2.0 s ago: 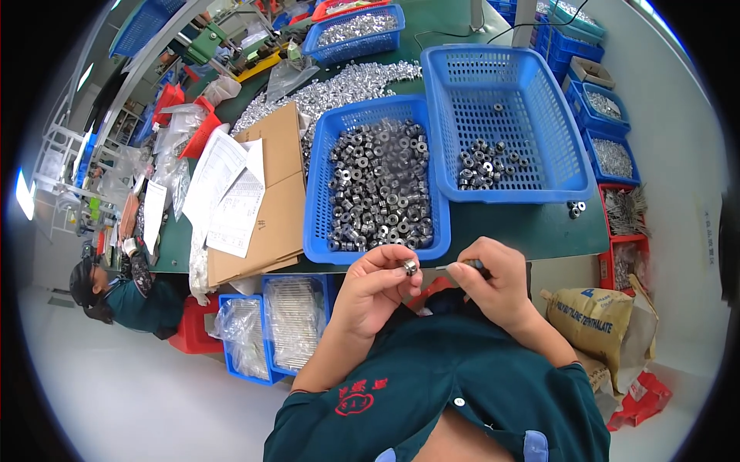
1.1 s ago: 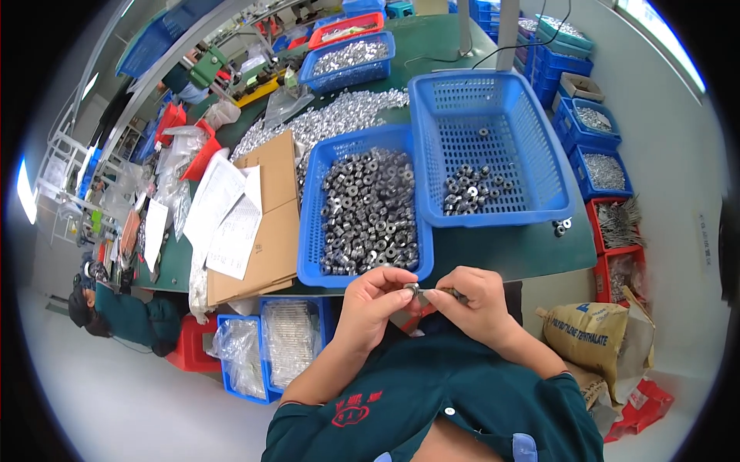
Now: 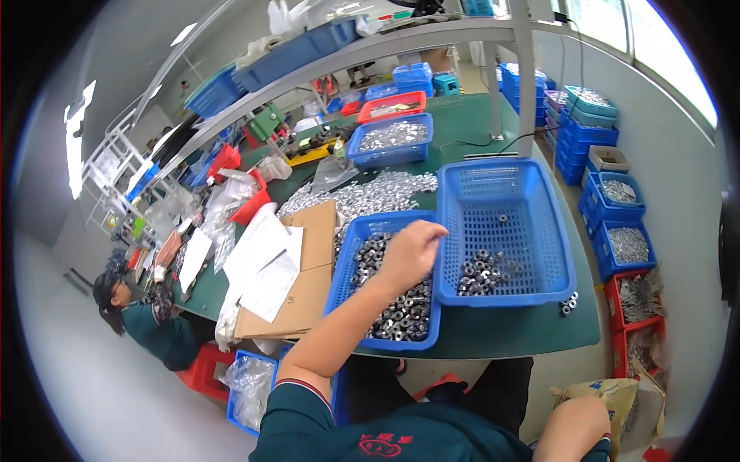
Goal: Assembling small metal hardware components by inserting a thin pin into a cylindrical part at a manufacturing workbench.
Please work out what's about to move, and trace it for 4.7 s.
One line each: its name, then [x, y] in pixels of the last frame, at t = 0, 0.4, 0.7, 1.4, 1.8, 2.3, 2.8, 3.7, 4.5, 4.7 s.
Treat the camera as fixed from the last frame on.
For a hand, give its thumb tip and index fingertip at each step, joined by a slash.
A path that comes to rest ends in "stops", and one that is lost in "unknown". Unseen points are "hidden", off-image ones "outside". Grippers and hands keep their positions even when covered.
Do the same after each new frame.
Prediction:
thin metal hand tool with dark handle: [477, 382] [487, 390] [475, 388] [444, 353] [431, 364] [428, 367] [435, 366] [433, 368] [427, 369] [434, 365]
small steel cylindrical collar: hidden hidden hidden [404, 341] [408, 361] [412, 362] [411, 361] [409, 366] [413, 365] [417, 361]
left hand: [440, 241]/[446, 233] [403, 248]/[404, 239] [411, 247]/[408, 241] [394, 341]/[404, 330] [399, 357]/[410, 352] [406, 363]/[411, 354] [406, 367]/[408, 355] [403, 367]/[411, 355] [408, 369]/[416, 355] [410, 367]/[419, 352]
right hand: outside [481, 392]/[490, 388] [466, 389]/[476, 386] [436, 359]/[441, 350] [425, 367]/[430, 361] [423, 368]/[427, 362] [426, 366]/[434, 366] [417, 368]/[427, 371] [427, 370]/[431, 366] [431, 367]/[436, 365]

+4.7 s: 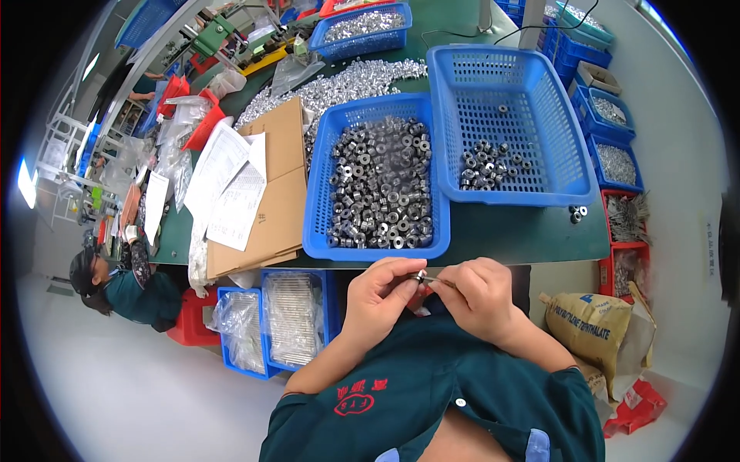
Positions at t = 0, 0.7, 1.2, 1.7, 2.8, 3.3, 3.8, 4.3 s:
thin metal hand tool with dark handle: [443, 281] [497, 268] [489, 280] [470, 285] [453, 280] [451, 279] [458, 278] [457, 282]
small steel cylindrical collar: [421, 276] [495, 166] hidden hidden hidden hidden hidden hidden
left hand: [413, 285]/[422, 265] [485, 167]/[493, 163] [443, 119]/[445, 112] [362, 142]/[357, 135] [416, 283]/[416, 253] [416, 282]/[416, 253] [421, 282]/[418, 252] [420, 283]/[415, 247]
right hand: [439, 283]/[446, 281] [496, 265]/[492, 271] [487, 278]/[482, 279] [467, 287]/[460, 284] [450, 283]/[450, 272] [441, 286]/[450, 277] [453, 280]/[456, 278] [452, 286]/[459, 276]

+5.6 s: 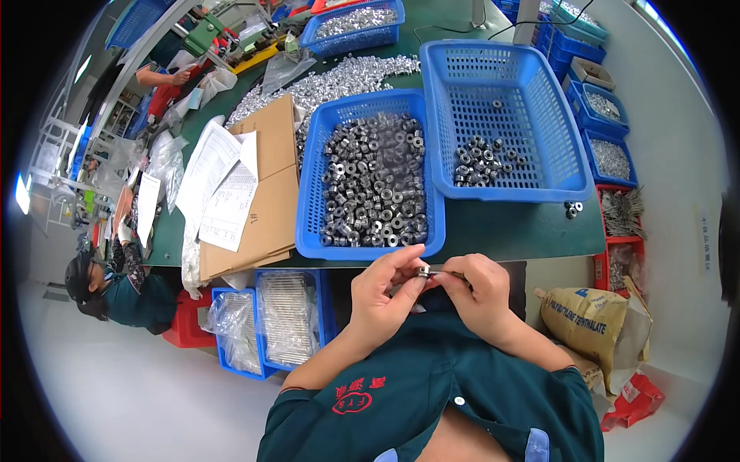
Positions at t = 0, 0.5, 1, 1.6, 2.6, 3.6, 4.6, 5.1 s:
thin metal hand tool with dark handle: [451, 274] [451, 281] [442, 285] [437, 295] [445, 288] [447, 278] [444, 281] [448, 285]
small steel cylindrical collar: [423, 271] [422, 278] [416, 283] [409, 291] [420, 289] [415, 271] [414, 280] [424, 285]
left hand: [420, 279]/[419, 246] [415, 282]/[419, 253] [409, 289]/[404, 255] [404, 295]/[399, 264] [415, 305]/[406, 257] [416, 282]/[410, 255] [411, 287]/[404, 252] [416, 292]/[427, 255]
right hand: [439, 270]/[447, 273] [438, 279]/[442, 284] [441, 286]/[435, 293] [428, 303]/[438, 295] [430, 294]/[440, 282] [437, 280]/[447, 276] [447, 282]/[451, 273] [446, 288]/[454, 281]

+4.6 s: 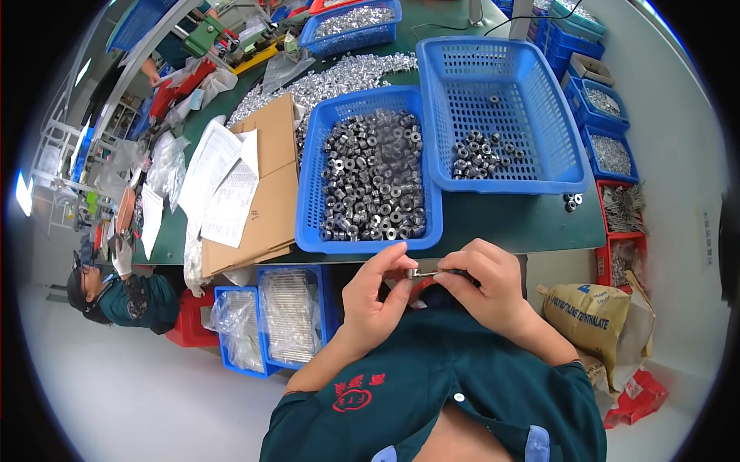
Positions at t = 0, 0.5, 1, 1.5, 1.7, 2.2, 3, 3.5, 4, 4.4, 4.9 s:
thin metal hand tool with dark handle: [442, 273] [445, 277] [454, 278] [452, 283] [450, 282] [454, 283] [452, 294] [448, 293] [449, 300] [448, 305] [451, 309]
small steel cylindrical collar: [412, 273] [423, 278] [442, 275] [441, 285] [439, 282] [442, 284] [440, 298] [437, 295] [442, 302] [441, 306] [444, 310]
left hand: [409, 279]/[402, 245] [415, 284]/[424, 247] [431, 282]/[450, 251] [437, 289]/[446, 259] [436, 288]/[446, 256] [435, 289]/[448, 257] [437, 300]/[450, 270] [435, 308]/[436, 284] [439, 316]/[437, 296] [441, 318]/[440, 298] [443, 321]/[443, 303]
right hand: [444, 274]/[449, 265] [444, 280]/[452, 272] [454, 274]/[464, 275] [454, 284]/[464, 278] [451, 280]/[465, 283] [452, 286]/[458, 280] [453, 283]/[469, 305] [453, 282]/[459, 307] [452, 295]/[451, 307] [447, 300]/[454, 322] [454, 291]/[464, 323]

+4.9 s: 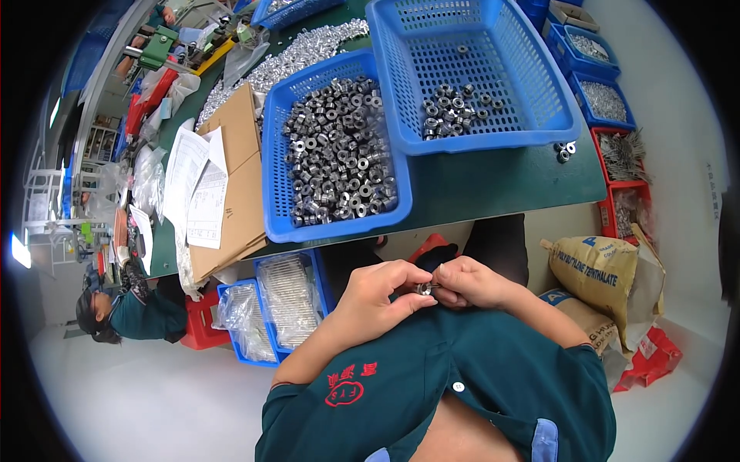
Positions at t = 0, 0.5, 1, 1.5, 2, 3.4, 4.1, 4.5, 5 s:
thin metal hand tool with dark handle: [436, 285] [437, 286] [438, 267] [433, 259] [481, 241] [481, 255] [459, 264] [456, 231] [404, 242]
small steel cylindrical collar: [424, 289] [424, 295] [422, 275] [418, 258] [473, 240] [555, 159] stops
small steel cylindrical collar: hidden hidden hidden hidden hidden hidden [341, 140] [348, 179] [377, 238]
left hand: [428, 299]/[425, 280] [431, 308]/[424, 287] [425, 284]/[423, 263] [414, 262]/[420, 250] [470, 239]/[475, 231] [359, 124]/[358, 114] [341, 147]/[336, 140] [344, 189]/[344, 168] [381, 250]/[375, 229]
right hand: [437, 265]/[453, 298] [430, 300]/[441, 288] [432, 280]/[436, 267] [433, 263]/[447, 260] [480, 241]/[475, 245] [477, 255]/[477, 259] [449, 265]/[452, 262] [452, 241]/[450, 227] [406, 250]/[403, 235]

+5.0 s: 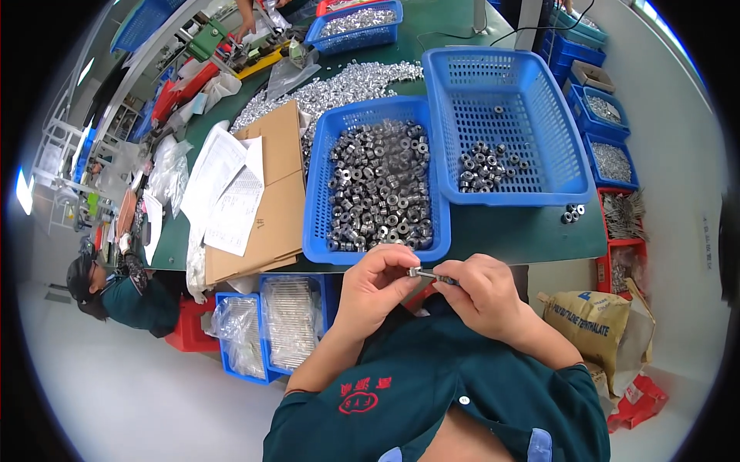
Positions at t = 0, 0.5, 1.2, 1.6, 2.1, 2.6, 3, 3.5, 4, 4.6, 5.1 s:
thin metal hand tool with dark handle: [441, 277] [445, 278] [454, 280] [456, 282] [472, 277] [510, 267] [506, 272] [488, 281] [482, 283] [467, 270] [458, 280]
small steel cylindrical collar: [414, 271] [420, 276] [427, 276] [431, 280] [453, 271] hidden hidden hidden hidden hidden hidden
small steel cylindrical collar: hidden hidden hidden hidden hidden hidden hidden hidden [354, 148] [419, 251] [432, 277]
left hand: [416, 283]/[414, 263] [417, 281]/[420, 268] [426, 283]/[432, 263] [428, 289]/[444, 256] [450, 282]/[473, 249] [491, 173]/[494, 172] [437, 128]/[436, 120] [357, 159]/[354, 155] [353, 155]/[356, 147] [415, 260]/[416, 238] [423, 282]/[430, 262]
right hand: [440, 285]/[442, 271] [443, 281]/[453, 277] [450, 284]/[455, 278] [458, 287]/[462, 280] [469, 281]/[477, 278] [508, 268]/[509, 274] [505, 273]/[506, 279] [484, 280]/[487, 284] [476, 285]/[480, 286] [457, 276]/[469, 271] [456, 283]/[465, 278]

